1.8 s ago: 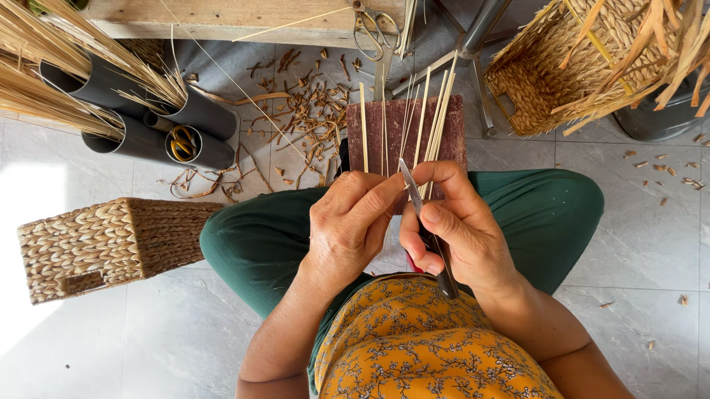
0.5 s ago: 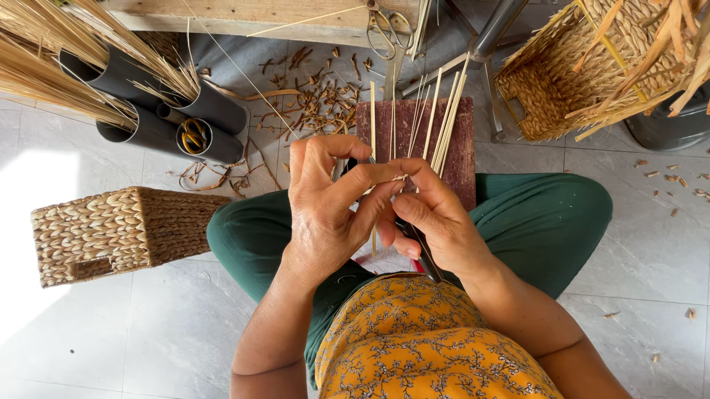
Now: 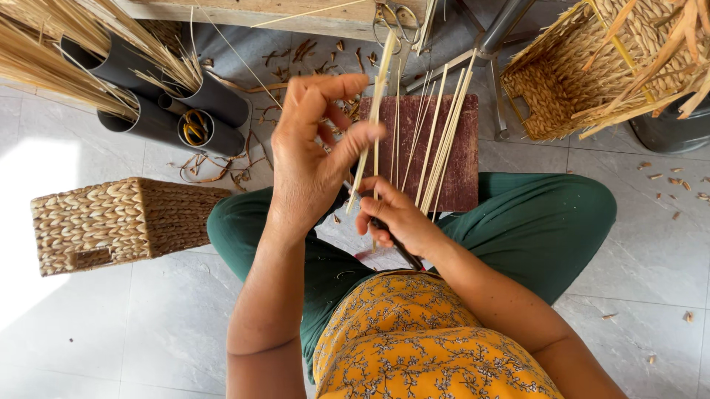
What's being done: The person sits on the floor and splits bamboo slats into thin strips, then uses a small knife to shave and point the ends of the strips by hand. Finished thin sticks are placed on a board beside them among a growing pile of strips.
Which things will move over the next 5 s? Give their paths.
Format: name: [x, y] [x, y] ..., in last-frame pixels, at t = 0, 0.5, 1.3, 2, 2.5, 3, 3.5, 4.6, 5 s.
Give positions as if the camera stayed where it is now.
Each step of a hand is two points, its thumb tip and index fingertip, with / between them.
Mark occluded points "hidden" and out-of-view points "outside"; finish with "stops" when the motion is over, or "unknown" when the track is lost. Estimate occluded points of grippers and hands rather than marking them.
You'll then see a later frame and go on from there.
small black-handled knife: [384, 229] [402, 218] [434, 204] [460, 214] [455, 214] stops
pale bamboo strip: [373, 116] [387, 100] [371, 114] hidden hidden hidden hidden hidden hidden
pale bamboo strip: hidden hidden hidden [463, 145] [435, 142] [365, 138] [416, 160] [425, 173] [427, 175]
left hand: [380, 130]/[359, 96] [387, 144]/[385, 141] [379, 114]/[380, 107] [417, 157]/[413, 151] [415, 146]/[411, 140] [364, 99]/[363, 69] [412, 171]/[421, 138] [410, 191]/[430, 158] [410, 192]/[429, 164]
right hand: [364, 201]/[356, 195] [383, 182]/[372, 176] [424, 186]/[408, 182] [447, 193]/[443, 196] [436, 199]/[432, 203] [376, 219]/[369, 219] [468, 201]/[448, 137] [461, 201]/[442, 159] [462, 198]/[444, 162]

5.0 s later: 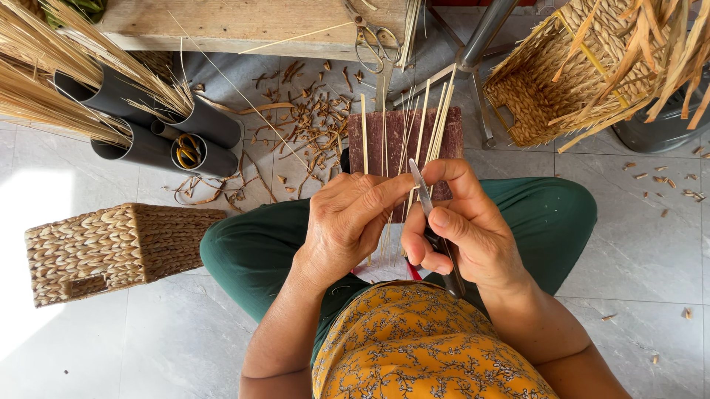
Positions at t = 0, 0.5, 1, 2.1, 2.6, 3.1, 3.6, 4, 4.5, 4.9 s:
small black-handled knife: [435, 227] [433, 224] [452, 212] hidden [414, 216] [412, 220] stops
pale bamboo strip: [408, 188] [412, 185] [343, 162] [300, 161] [377, 167] [382, 176] stops
left hand: [394, 206]/[409, 178] [406, 201]/[408, 176] [381, 193]/[394, 176] [298, 112]/[300, 102] [381, 173]/[378, 154] [387, 180]/[380, 163] [384, 180]/[378, 162] [380, 186]/[380, 164] [384, 188]/[382, 165] [386, 186]/[379, 170]
right hand: [443, 209]/[424, 176] [445, 204]/[422, 169] [466, 198]/[418, 174] [370, 211]/[356, 212] [420, 195]/[395, 146] [420, 202]/[395, 157] [419, 203]/[395, 160] [418, 205]/[396, 164] [417, 201]/[396, 168] [415, 196]/[395, 168]

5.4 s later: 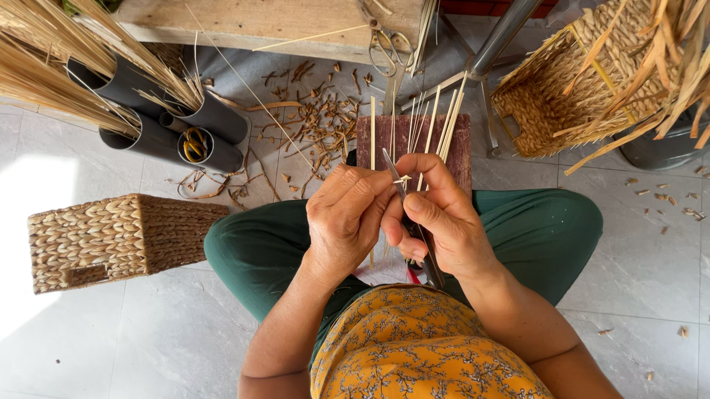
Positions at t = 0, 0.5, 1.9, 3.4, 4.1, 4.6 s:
small black-handled knife: [413, 218] [410, 216] [391, 231] [440, 229] [440, 228] [427, 244]
pale bamboo strip: [401, 181] [404, 175] [369, 122] [436, 165] hidden hidden
pale bamboo strip: hidden hidden hidden hidden [433, 159] [405, 141]
left hand: [395, 186]/[391, 173] [391, 187]/[395, 176] [372, 153]/[367, 149] [396, 172]/[384, 168] [401, 175]/[390, 154] [408, 166]/[408, 160]
right hand: [417, 195]/[399, 168] [411, 188]/[394, 166] [377, 203]/[367, 204] [425, 206]/[423, 210] [426, 204]/[422, 200] [414, 217]/[412, 216]

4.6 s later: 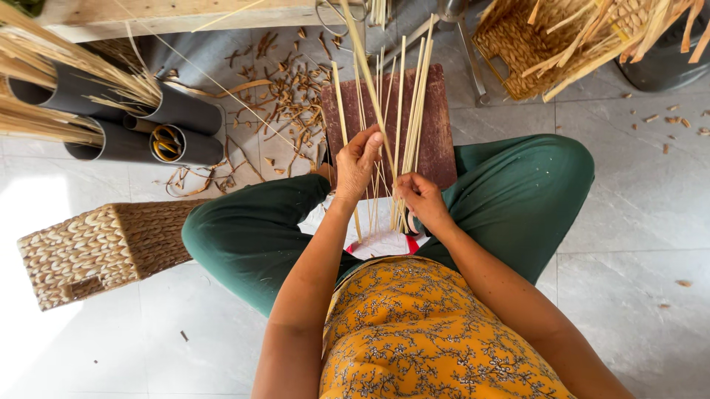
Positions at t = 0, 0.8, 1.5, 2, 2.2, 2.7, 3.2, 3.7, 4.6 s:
small black-handled knife: [413, 211] [415, 211] [417, 269] [391, 218] [391, 214] [396, 186] [376, 191] [375, 194] [379, 196]
pale bamboo strip: [374, 105] [351, 206] [370, 236] [343, 203] [343, 193] [343, 192] [354, 177] [351, 180] [351, 188]
left hand: [379, 133]/[380, 126] [344, 175]/[331, 150] [371, 228]/[363, 216] [297, 176]/[288, 168] [294, 153]/[287, 143] [331, 150]/[319, 129] [358, 154]/[343, 136] [355, 154]/[340, 138] [355, 169]/[345, 154]
right hand: [396, 185]/[393, 183] [404, 211]/[398, 204] [428, 281]/[407, 202] [369, 218]/[372, 226] [369, 210]/[373, 218] [395, 166]/[371, 134] [379, 171]/[357, 123] [381, 174]/[359, 128] [385, 175]/[370, 145]

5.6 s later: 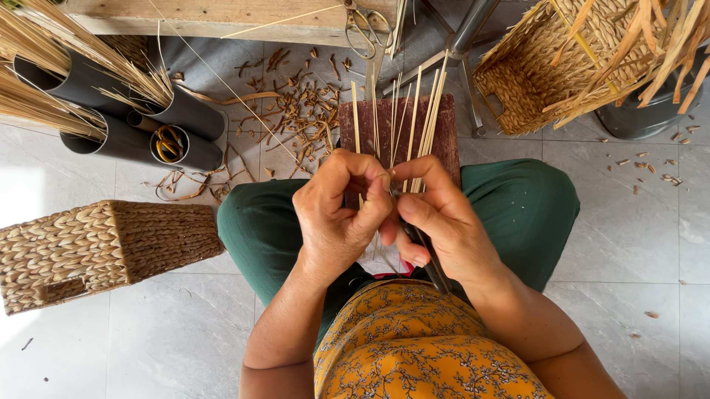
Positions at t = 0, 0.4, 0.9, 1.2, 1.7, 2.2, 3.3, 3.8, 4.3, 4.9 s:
small black-handled knife: [415, 231] [412, 231] [377, 246] [395, 225] [380, 259] [415, 216] [414, 178] [399, 210] [404, 215] [405, 214]
pale bamboo strip: [390, 194] [385, 187] [342, 186] [375, 103] [293, 111] [304, 130] [381, 133] [310, 120] [338, 118] [332, 116]
thin bamboo sliver: hidden hidden hidden hidden hidden [298, 131] [316, 165] stops
left hand: [385, 177]/[375, 179] [390, 181]/[375, 155] [339, 124]/[333, 137] [375, 151]/[352, 104] [308, 102]/[311, 102] [298, 105]/[296, 93] [399, 223]/[407, 222] [342, 178]/[350, 172] [359, 179]/[363, 176] [363, 179]/[365, 174]
right hand: [409, 196]/[395, 179] [403, 193]/[388, 177] [361, 220]/[350, 211] [382, 199]/[373, 191] [359, 241]/[351, 233] [390, 209]/[385, 191] [399, 162]/[390, 174] [397, 213]/[379, 180] [392, 221]/[382, 192] [393, 218]/[385, 190]

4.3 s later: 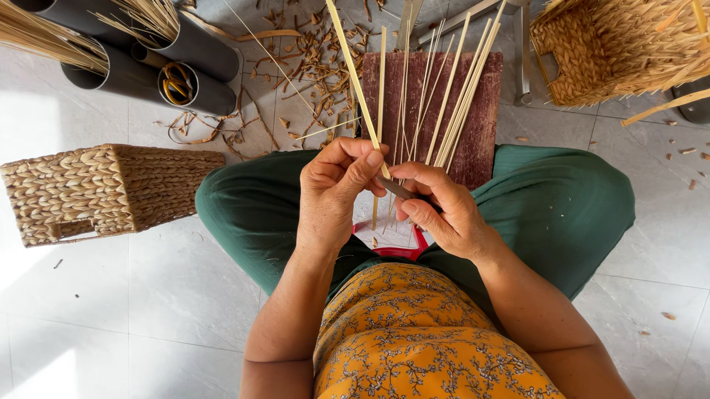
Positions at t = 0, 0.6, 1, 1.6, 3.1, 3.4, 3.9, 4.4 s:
small black-handled knife: [419, 202] [420, 201] [420, 199] [420, 199] [423, 203] [429, 186] [483, 145] [550, 81]
pale bamboo strip: [355, 80] [349, 76] [353, 79] [374, 74] [350, 78] [397, 98] [441, 134] [439, 139]
left hand: [373, 156]/[378, 152] [377, 156]/[381, 150] [377, 156]/[381, 149] [379, 160]/[390, 154] [386, 193]/[389, 199] [385, 218]/[381, 225] [355, 267]/[349, 275] [309, 298]/[301, 302]
right hand: [406, 206]/[399, 172] [407, 204]/[402, 172] [405, 205]/[399, 163] [414, 198]/[403, 168] [417, 205]/[402, 182] [423, 186]/[411, 158] [483, 128]/[482, 98] [569, 39]/[579, 8]

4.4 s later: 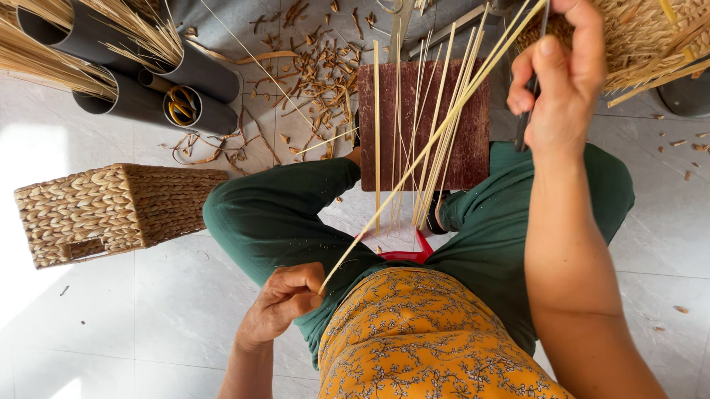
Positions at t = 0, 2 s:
left hand: [318, 299]/[311, 304] [389, 230]/[383, 232]

